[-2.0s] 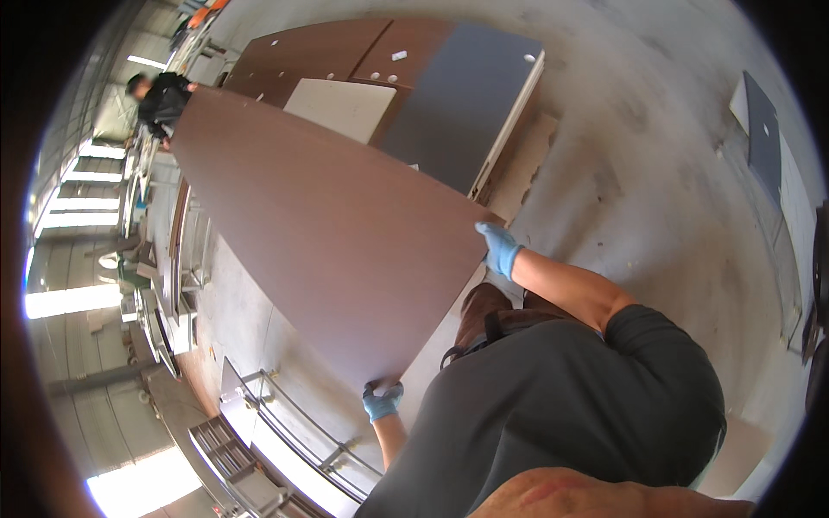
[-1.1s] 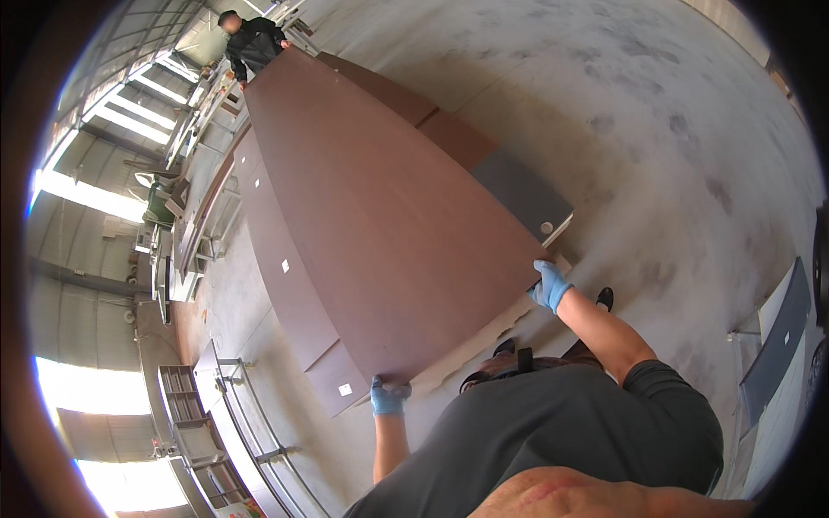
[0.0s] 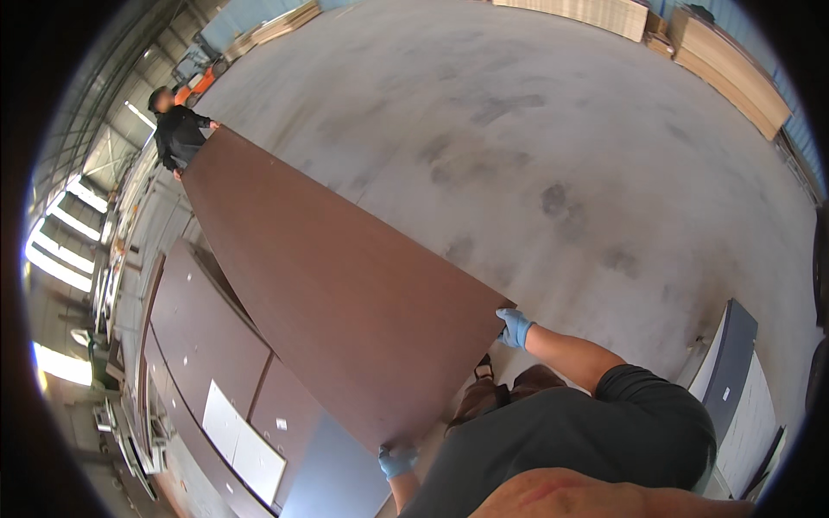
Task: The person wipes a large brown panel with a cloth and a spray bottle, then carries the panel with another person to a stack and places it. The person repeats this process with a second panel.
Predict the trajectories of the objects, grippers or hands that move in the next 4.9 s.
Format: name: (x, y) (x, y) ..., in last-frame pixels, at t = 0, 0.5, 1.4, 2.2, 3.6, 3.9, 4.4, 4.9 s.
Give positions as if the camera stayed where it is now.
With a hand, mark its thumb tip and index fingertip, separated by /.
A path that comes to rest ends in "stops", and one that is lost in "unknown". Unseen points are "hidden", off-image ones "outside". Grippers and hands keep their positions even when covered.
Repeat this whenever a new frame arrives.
large plain brown panel: (339, 278) (396, 158) (494, 43) (558, 10) outside outside outside outside
left hand: (380, 445)/(393, 434) (421, 304)/(435, 299) (505, 97)/(513, 100) (571, 42)/(575, 44) (628, 13)/(628, 15) (638, 10)/(637, 12) (644, 5)/(643, 7) (649, 3)/(648, 6)
right hand: (497, 309)/(491, 308) (534, 189)/(530, 190) (576, 72)/(574, 76) (615, 34)/(613, 36) (647, 13)/(645, 14) (651, 11)/(650, 11) stops

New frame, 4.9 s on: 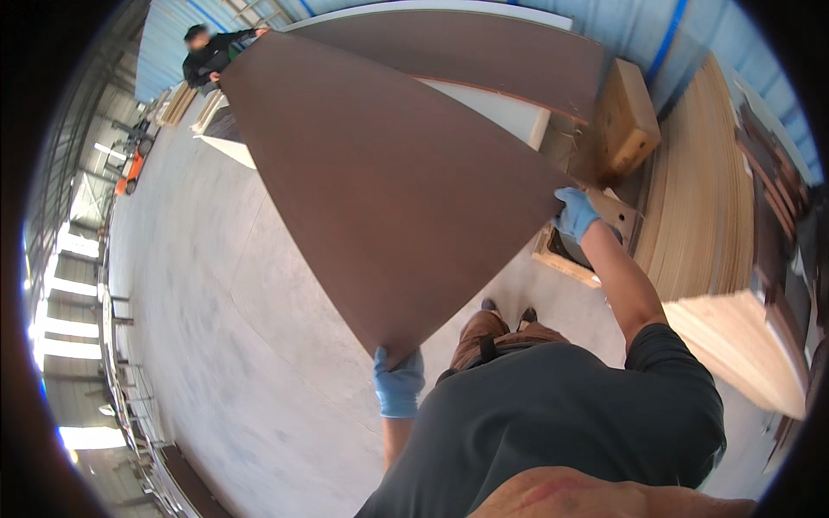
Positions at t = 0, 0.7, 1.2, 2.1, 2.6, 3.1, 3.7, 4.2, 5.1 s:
large plain brown panel: (376, 175) (428, 112) (462, 94) (488, 56) (476, 60) (458, 39) (458, 39) hidden hidden
left hand: (379, 349)/(392, 338) (473, 234)/(490, 240) (517, 205)/(526, 210) (542, 159)/(524, 145) (511, 164)/(497, 145) (514, 152)/(496, 137) (417, 416)/(416, 416) (379, 467)/(385, 464) outside
right hand: (557, 188)/(552, 183) (585, 130)/(580, 130) (599, 92)/(594, 94) (591, 102)/(588, 112) (591, 99)/(600, 112) (547, 42)/(546, 42) (428, 298)/(439, 289) (376, 332)/(376, 325) (279, 469)/(283, 468)

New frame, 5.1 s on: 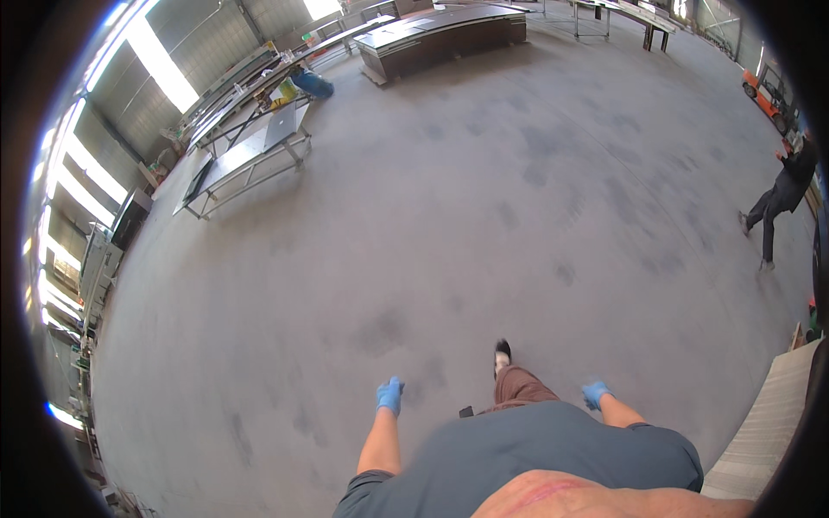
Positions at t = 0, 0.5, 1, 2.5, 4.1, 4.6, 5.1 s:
left hand: (395, 378)/(404, 384) (384, 297)/(386, 308) (348, 205)/(351, 209) (329, 90)/(330, 92) (299, 87)/(300, 89) (280, 83)/(282, 86) (264, 88)/(269, 91)
right hand: (582, 387)/(580, 395) (481, 212)/(488, 218) (450, 166)/(454, 171) (380, 78)/(384, 80) (325, 58)/(328, 60) (308, 58)/(310, 60) (287, 55)/(287, 55)

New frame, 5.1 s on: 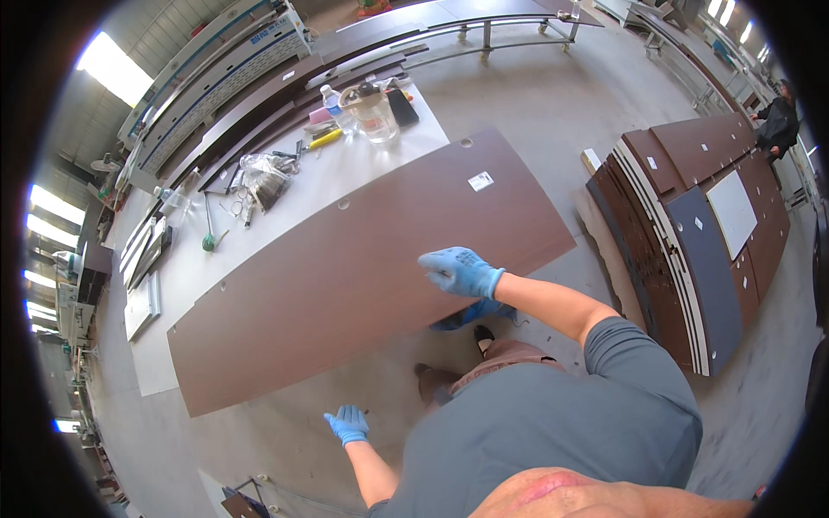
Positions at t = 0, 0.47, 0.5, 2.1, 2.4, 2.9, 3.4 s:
brown door panel with hinge holes: (369, 269) (324, 285) (323, 284) (302, 320) (297, 319) (310, 311) (340, 305)
left hand: (322, 412)/(343, 403) (268, 396)/(282, 375) (267, 395)/(281, 376) (287, 392)/(299, 396) (283, 404)/(298, 405) (281, 399)/(293, 398) unknown
right hand: (432, 273)/(432, 267) (323, 230)/(324, 216) (319, 229)/(320, 215) (310, 231)/(322, 227) (307, 230)/(320, 227) (297, 235)/(319, 225) (295, 235)/(324, 224)

